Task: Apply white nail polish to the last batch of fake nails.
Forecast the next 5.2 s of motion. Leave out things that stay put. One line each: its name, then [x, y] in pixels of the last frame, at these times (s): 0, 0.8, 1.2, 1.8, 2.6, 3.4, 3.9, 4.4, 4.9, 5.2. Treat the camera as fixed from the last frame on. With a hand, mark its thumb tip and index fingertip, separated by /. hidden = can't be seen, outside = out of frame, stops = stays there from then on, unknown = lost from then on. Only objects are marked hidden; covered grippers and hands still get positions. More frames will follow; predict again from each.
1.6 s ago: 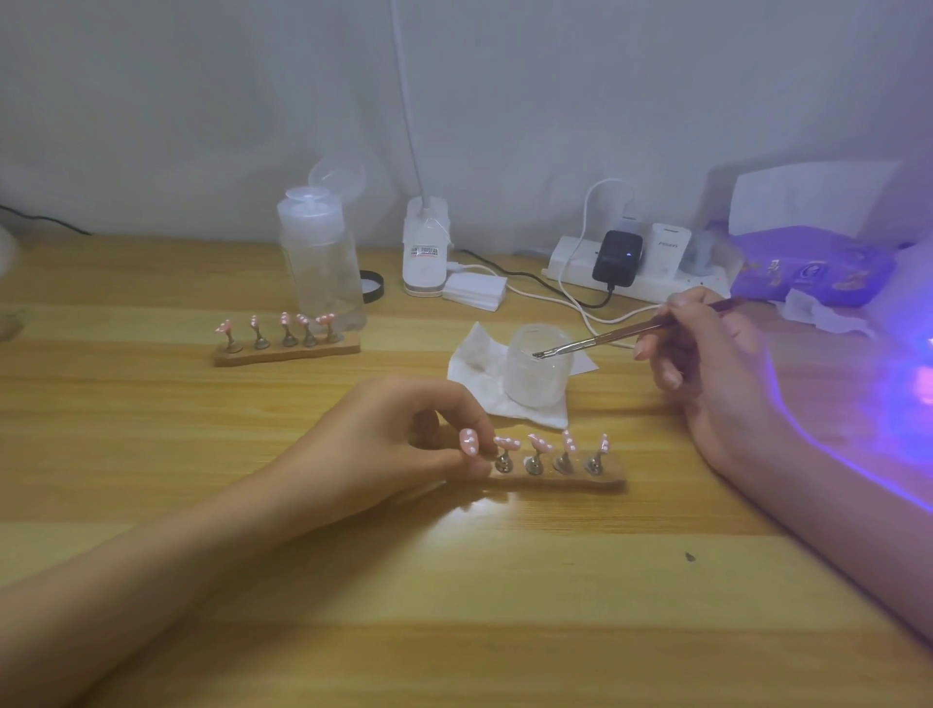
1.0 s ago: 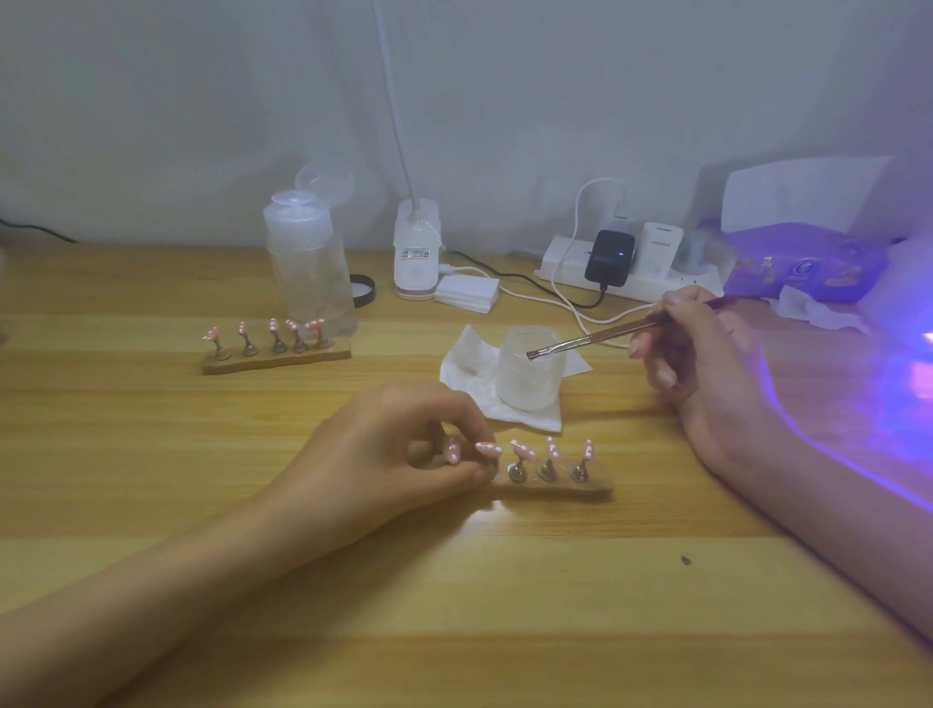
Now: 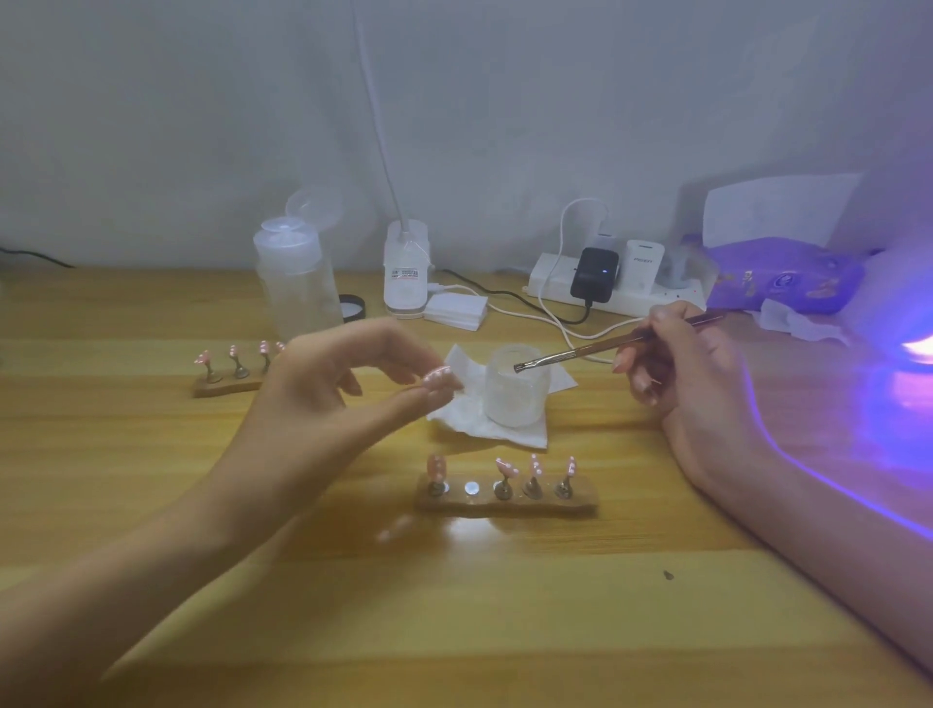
thin brown nail brush: [620, 340] [599, 320] [598, 322] [600, 321] [608, 339] stops
pink dotted fake nail on metal holder: [437, 378] [478, 338] [476, 339] [479, 350] [490, 362] stops
left hand: [457, 383]/[447, 388] [479, 351]/[477, 348] [473, 349]/[472, 346] [480, 356]/[476, 354] [484, 366]/[478, 367] stops
right hand: [651, 306]/[641, 333] [602, 279]/[614, 311] [607, 282]/[617, 313] [612, 279]/[615, 310] [636, 308]/[625, 330] stops

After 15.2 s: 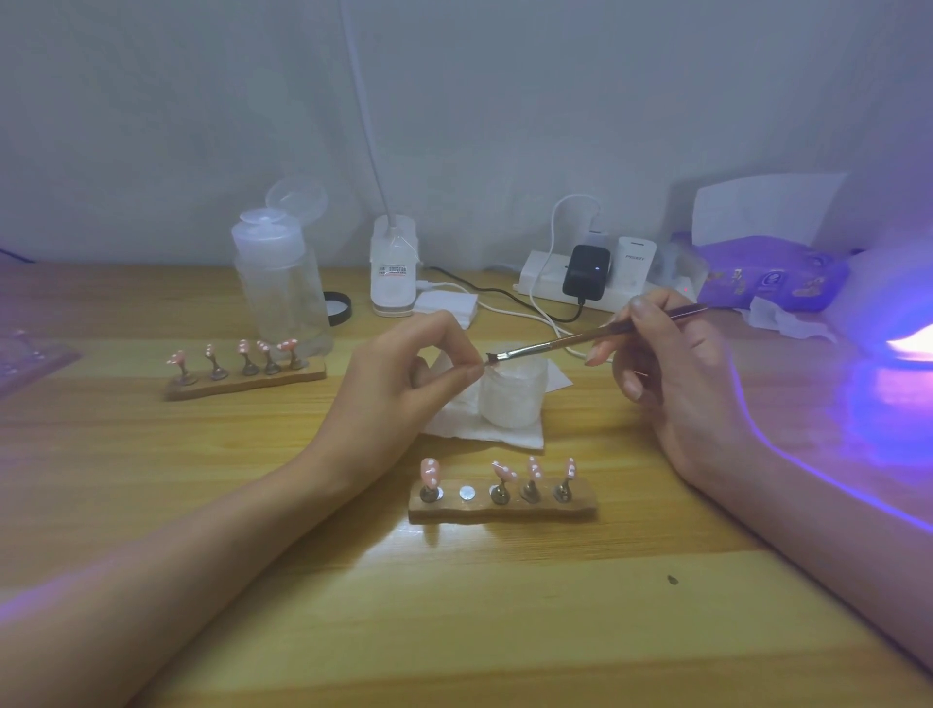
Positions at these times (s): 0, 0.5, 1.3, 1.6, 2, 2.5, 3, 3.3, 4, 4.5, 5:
thin brown nail brush: [598, 333] [600, 336] [609, 335] [659, 330] [662, 329] [660, 323] [639, 333] stops
pink dotted fake nail on metal holder: [487, 362] [487, 362] [488, 363] [488, 362] [488, 362] [422, 270] [507, 493] [488, 489] [466, 479] stops
left hand: [483, 368]/[468, 379] [482, 369]/[467, 382] [483, 369]/[466, 382] [482, 371]/[466, 382] [480, 371]/[467, 383] [435, 285]/[431, 288] [522, 505]/[517, 492] [499, 500]/[494, 490] [476, 496]/[469, 486] [454, 502]/[437, 491] [446, 503]/[454, 473]
right hand: [636, 293]/[633, 324] [636, 299]/[631, 326] [644, 294]/[642, 323] [686, 294]/[692, 316] [693, 316]/[698, 306] [703, 306]/[709, 299] [677, 307]/[679, 306] [680, 300]/[684, 311] [675, 302]/[680, 318] stops

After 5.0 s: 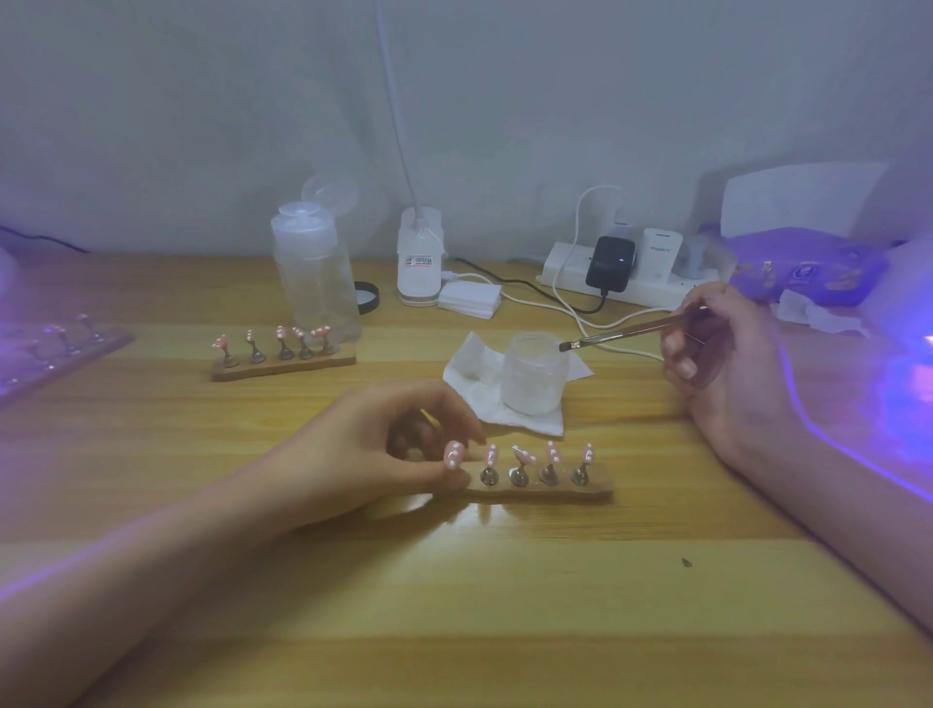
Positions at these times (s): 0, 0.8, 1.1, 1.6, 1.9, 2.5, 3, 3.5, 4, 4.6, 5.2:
thin brown nail brush: [655, 324] [657, 313] [626, 300] [614, 303] [632, 323] [636, 319] [635, 317] [629, 314] [625, 317] [619, 320] [617, 322]
pink dotted fake nail on metal holder: [522, 463] [527, 452] [501, 306] [480, 303] [484, 314] [476, 312] [495, 339] [513, 350] stops
left hand: [469, 482]/[477, 454] [547, 450]/[526, 449] [514, 323]/[499, 329] [501, 308]/[500, 309] [499, 322]/[490, 320] [473, 317]/[478, 316] [494, 346]/[486, 348] [508, 358]/[495, 360] stops
right hand: [696, 294]/[697, 307] [698, 270]/[704, 298] [639, 245]/[655, 282] [621, 257]/[633, 292] [668, 274]/[672, 308] [674, 278]/[684, 303] [677, 273]/[665, 309] [667, 276]/[675, 302] [654, 281]/[669, 311] [654, 280]/[662, 312] [650, 282]/[660, 314]

